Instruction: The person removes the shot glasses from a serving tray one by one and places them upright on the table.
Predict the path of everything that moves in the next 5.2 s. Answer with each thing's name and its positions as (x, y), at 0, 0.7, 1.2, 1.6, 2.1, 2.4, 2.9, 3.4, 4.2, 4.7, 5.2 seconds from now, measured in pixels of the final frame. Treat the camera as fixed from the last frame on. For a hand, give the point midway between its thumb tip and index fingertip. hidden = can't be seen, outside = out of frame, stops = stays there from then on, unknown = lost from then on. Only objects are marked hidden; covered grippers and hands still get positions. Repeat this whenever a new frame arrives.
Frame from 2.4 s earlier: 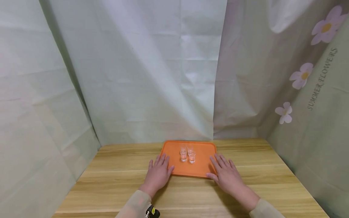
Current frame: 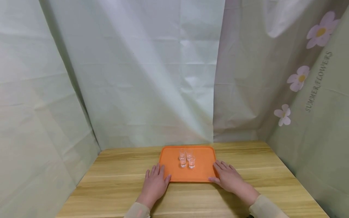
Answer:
orange serving tray: (188, 164) (187, 167) (186, 170) (186, 172) (186, 174) (185, 174) (190, 174) stops
clear shot glass: (183, 163) (182, 166) (182, 169) (182, 171) stops
clear shot glass: (182, 157) (181, 159) (180, 162) (180, 164) (180, 166) (179, 166) (184, 165) stops
clear shot glass: (191, 163) (191, 166) (191, 169) (191, 172) (191, 174) (190, 174) (195, 174) stops
clear shot glass: (189, 157) (188, 159) (187, 162) (187, 164) (188, 166) (187, 165) (192, 165) stops

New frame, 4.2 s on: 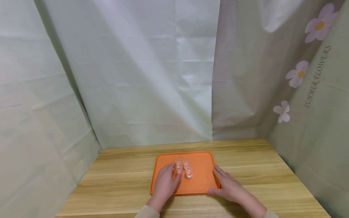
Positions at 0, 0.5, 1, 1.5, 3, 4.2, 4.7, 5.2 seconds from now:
clear shot glass: (179, 171) (180, 171) (179, 171) (166, 168) (144, 166) (152, 165) stops
left hand: (172, 169) (175, 169) (174, 172) (161, 168) (138, 164) (146, 164) (147, 160) (167, 160)

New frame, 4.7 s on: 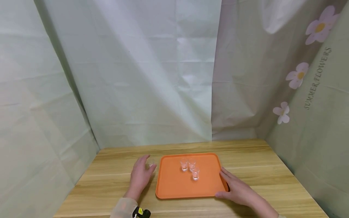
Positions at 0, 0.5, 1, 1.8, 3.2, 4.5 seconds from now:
clear shot glass: (184, 167) (184, 167) (184, 167) (184, 165) (153, 171) (142, 165)
left hand: (146, 160) (166, 161) (176, 161) (179, 163) (149, 168) (135, 162)

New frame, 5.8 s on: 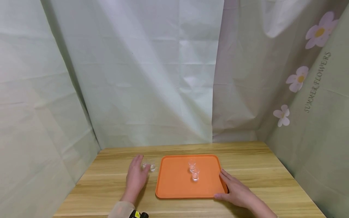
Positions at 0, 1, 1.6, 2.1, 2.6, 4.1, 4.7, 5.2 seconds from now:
clear shot glass: (195, 176) (195, 176) (195, 176) (195, 175) (195, 175) (167, 172) (151, 174) (150, 174)
left hand: (140, 161) (170, 166) (185, 171) (190, 173) (191, 174) (162, 169) (146, 171) (143, 171)

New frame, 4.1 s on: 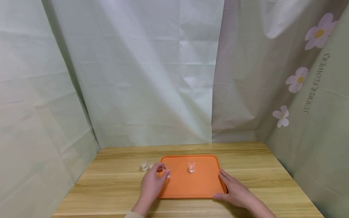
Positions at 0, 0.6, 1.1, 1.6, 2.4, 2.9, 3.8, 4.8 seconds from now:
clear shot glass: (166, 172) (151, 174) stops
left hand: (162, 169) (145, 170) (142, 171) (144, 171) (143, 167) (159, 164) (181, 164) (186, 166)

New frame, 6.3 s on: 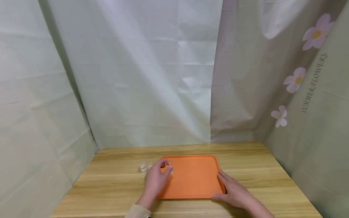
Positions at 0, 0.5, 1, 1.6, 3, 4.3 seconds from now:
clear shot glass: (169, 168) (157, 172) (144, 176) (135, 177) (140, 175) (141, 175)
left hand: (164, 166) (153, 169) (139, 173) (129, 173) (134, 172) (135, 171)

